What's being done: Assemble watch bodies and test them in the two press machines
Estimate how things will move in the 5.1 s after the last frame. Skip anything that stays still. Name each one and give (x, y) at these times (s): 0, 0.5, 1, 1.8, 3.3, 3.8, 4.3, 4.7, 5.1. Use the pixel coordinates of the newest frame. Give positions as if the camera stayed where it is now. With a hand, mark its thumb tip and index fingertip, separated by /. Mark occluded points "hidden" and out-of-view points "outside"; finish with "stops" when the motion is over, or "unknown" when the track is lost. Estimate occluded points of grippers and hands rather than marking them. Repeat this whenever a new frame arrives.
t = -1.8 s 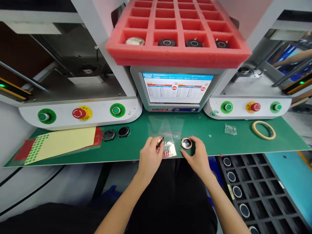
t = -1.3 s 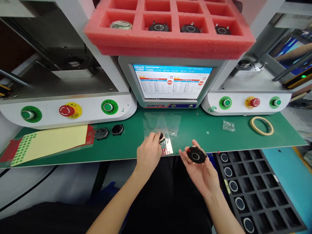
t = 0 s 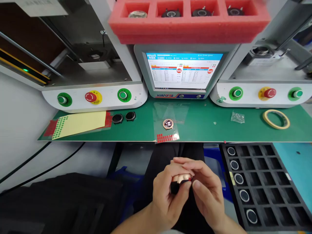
rose-gold watch body: (168, 124) (168, 124) (168, 124) (168, 124) (168, 124) (168, 124) (168, 124) (168, 124) (174, 117)
rose-gold watch body: (181, 181) (187, 181) (189, 177) (185, 172) (189, 119) stops
silver watch body: (95, 55) (95, 55) (95, 55) (95, 55) hidden hidden (79, 50) (164, 123) hidden
silver watch body: (261, 51) (261, 51) (261, 51) (261, 51) (261, 51) (274, 46) (291, 40) (208, 122) hidden
left hand: (189, 181)/(192, 174) (189, 185)/(196, 171) (189, 180)/(196, 170) (178, 152)/(189, 172) (125, 83)/(123, 87) unknown
right hand: (195, 180)/(187, 168) (195, 178)/(191, 172) (193, 171)/(189, 169) (182, 180)/(197, 167) (241, 85)/(241, 87) (262, 45)/(262, 47) (285, 43)/(291, 33) (209, 124)/(206, 119) (192, 123)/(193, 114)

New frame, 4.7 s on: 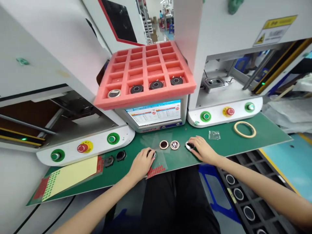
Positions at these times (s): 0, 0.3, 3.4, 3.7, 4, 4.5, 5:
rose-gold watch body: (164, 144) (165, 143) hidden (86, 109) stops
rose-gold watch body: (175, 145) (174, 145) (215, 80) (211, 85) stops
silver watch body: (153, 155) hidden (151, 154) (151, 154) (151, 154) (150, 151) (151, 200)
left hand: (152, 157)/(154, 152) (166, 147)/(163, 142) unknown
right hand: (191, 148)/(187, 144) (177, 150)/(176, 141) (213, 79)/(215, 78) (193, 117)/(200, 124) (166, 137)/(171, 136) unknown

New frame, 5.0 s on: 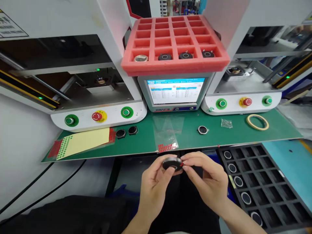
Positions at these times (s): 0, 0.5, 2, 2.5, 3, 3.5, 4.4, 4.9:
silver watch body: (172, 164) (188, 217) (167, 191) (162, 174) (166, 169) (169, 131) (166, 135) (166, 135)
silver watch body: (202, 130) (202, 130) (202, 130) (202, 130) (202, 130) (203, 130) (187, 184) (192, 197)
small red sticker: (181, 165) hidden (196, 212) (218, 146) hidden hidden hidden hidden
left hand: (174, 165)/(176, 158) (186, 224)/(197, 218) (170, 197)/(172, 187) (165, 176)/(164, 166) (169, 171)/(168, 163) (168, 134)/(171, 130) (191, 187)/(192, 182) (188, 197)/(195, 192)
right hand: (185, 167)/(182, 166) (202, 217)/(205, 231) (200, 207)/(196, 216) (220, 146)/(219, 151) (220, 143)/(223, 149) (199, 130)/(203, 125) (201, 188)/(200, 183) (202, 196)/(203, 198)

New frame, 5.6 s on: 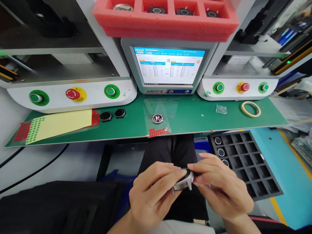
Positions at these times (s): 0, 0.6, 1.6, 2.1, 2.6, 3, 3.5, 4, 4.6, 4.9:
silver watch body: (184, 180) (163, 162) (137, 138) (145, 145) (144, 145) (144, 145) (146, 123) (192, 120) (191, 123) (191, 123)
small red sticker: hidden hidden hidden hidden hidden hidden (166, 135) (194, 143) (197, 163) (198, 168)
left hand: (180, 181)/(187, 175) (162, 165)/(164, 157) (139, 138)/(140, 138) (147, 145)/(152, 138) (146, 144)/(151, 138) (147, 144)/(151, 137) (149, 121)/(150, 122) (194, 123)/(195, 118) (197, 167)/(199, 162) (196, 169)/(197, 171)
right hand: (197, 178)/(196, 183) (212, 132)/(210, 137) (184, 135)/(184, 135) (155, 130)/(154, 132) (155, 129)/(153, 128) (155, 129)/(153, 128) (166, 138)/(166, 138) (191, 150)/(196, 148) (195, 165)/(201, 167) (197, 168)/(206, 171)

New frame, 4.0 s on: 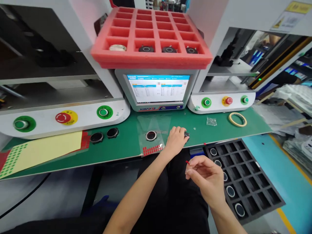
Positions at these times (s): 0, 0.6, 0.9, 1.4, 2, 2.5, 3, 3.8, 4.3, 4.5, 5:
silver watch body: (151, 136) (151, 136) (151, 136) (151, 136) (153, 134) (184, 178) (179, 181) (177, 209) (178, 204) stops
small red sticker: (188, 162) (191, 184) (193, 191) (191, 191) (200, 185) (199, 188) (197, 192) (190, 202) (185, 209) (183, 212) (171, 186)
left hand: (188, 137)/(188, 133) (191, 190)/(192, 184) (190, 192)/(192, 194) (182, 190)/(182, 186) (157, 139)/(157, 132) (175, 184)/(175, 188) (186, 195)/(175, 167) outside/(174, 182) outside/(177, 182) (189, 230)/(179, 182) (186, 224)/(177, 183)
right hand: (185, 170)/(190, 168) (190, 186)/(195, 189) (192, 190)/(200, 193) (195, 192)/(196, 196) (202, 184)/(205, 187) (188, 183)/(212, 171) (187, 197)/(207, 195) unknown

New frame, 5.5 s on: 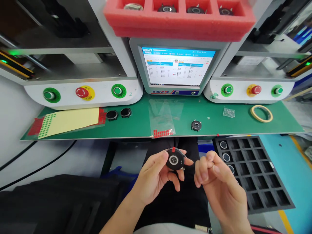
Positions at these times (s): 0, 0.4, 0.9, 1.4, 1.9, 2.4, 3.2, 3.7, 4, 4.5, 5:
silver watch body: (174, 160) (168, 168) (175, 175) (185, 179) (185, 176) (174, 153) (151, 115) stops
small red sticker: (174, 150) (176, 160) (180, 174) (180, 165) (179, 158) (179, 152) hidden hidden hidden hidden hidden
left hand: (169, 151)/(185, 154) (172, 161)/(177, 170) (181, 175)/(186, 178) (188, 186)/(194, 176) (187, 181)/(194, 170) (175, 151)/(178, 150) (148, 118)/(153, 114) stops
right hand: (214, 165)/(211, 166) (207, 171)/(208, 174) (186, 174)/(184, 164) (186, 178)/(183, 169) (188, 172)/(184, 167) (181, 148)/(174, 147) (157, 131)/(154, 133) (157, 132)/(154, 131) (158, 131)/(155, 134) (183, 118)/(182, 122) (192, 125)/(203, 114)

